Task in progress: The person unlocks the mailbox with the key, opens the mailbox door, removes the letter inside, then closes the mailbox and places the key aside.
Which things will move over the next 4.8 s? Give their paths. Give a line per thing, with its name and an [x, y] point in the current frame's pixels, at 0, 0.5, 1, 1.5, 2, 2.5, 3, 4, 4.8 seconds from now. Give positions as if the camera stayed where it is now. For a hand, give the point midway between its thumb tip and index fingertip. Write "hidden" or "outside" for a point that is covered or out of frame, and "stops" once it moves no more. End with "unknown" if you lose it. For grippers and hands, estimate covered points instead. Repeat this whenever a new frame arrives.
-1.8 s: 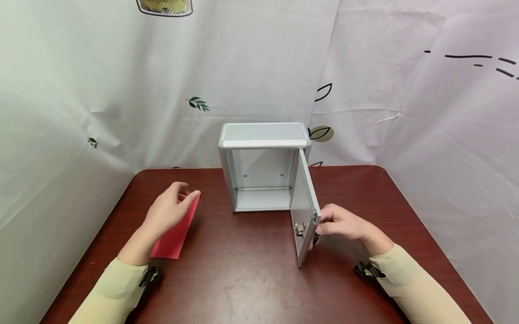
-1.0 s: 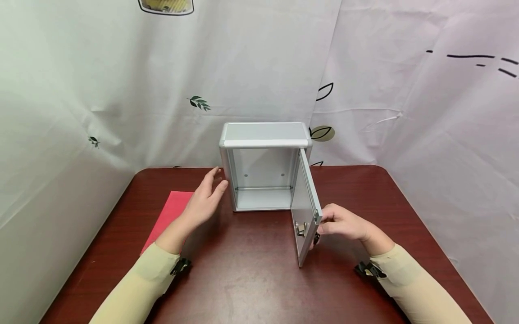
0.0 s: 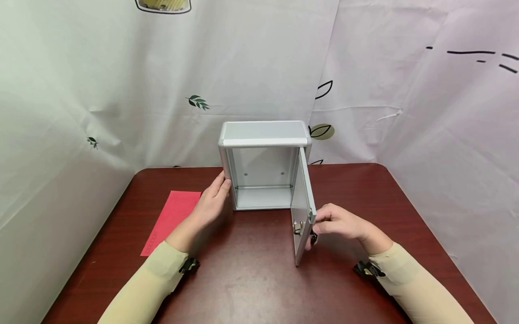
silver mailbox door with red characters: [302, 205] [296, 206] [287, 204] [283, 202] [277, 198] [271, 193] [267, 188] [267, 181] [267, 178]
bunch of black-headed keys: [313, 235] [303, 236] [289, 234] [281, 232] [271, 228] [261, 221] [253, 215] [248, 200] [247, 197]
right hand: [308, 237] [299, 240] [285, 238] [276, 236] [264, 231] [253, 224] [244, 215] [238, 198] [238, 195]

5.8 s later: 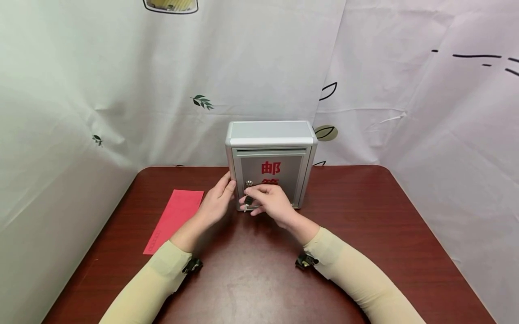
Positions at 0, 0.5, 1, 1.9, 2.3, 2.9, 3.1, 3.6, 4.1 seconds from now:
bunch of black-headed keys: [249, 195] [250, 194] [250, 190] [251, 189] [250, 189] [247, 195] [247, 195] [246, 198] [254, 208]
right hand: [239, 193] [239, 193] [242, 193] [244, 193] [245, 193] [240, 199] [240, 199] [238, 203] [247, 216]

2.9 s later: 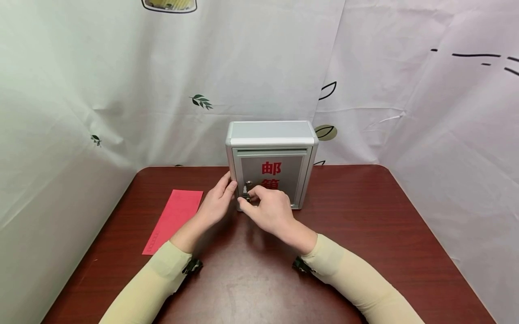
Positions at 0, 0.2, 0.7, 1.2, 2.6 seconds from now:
bunch of black-headed keys: [247, 195] [247, 195] [246, 198] [254, 208] [273, 232]
right hand: [240, 200] [240, 200] [238, 203] [247, 216] [268, 230]

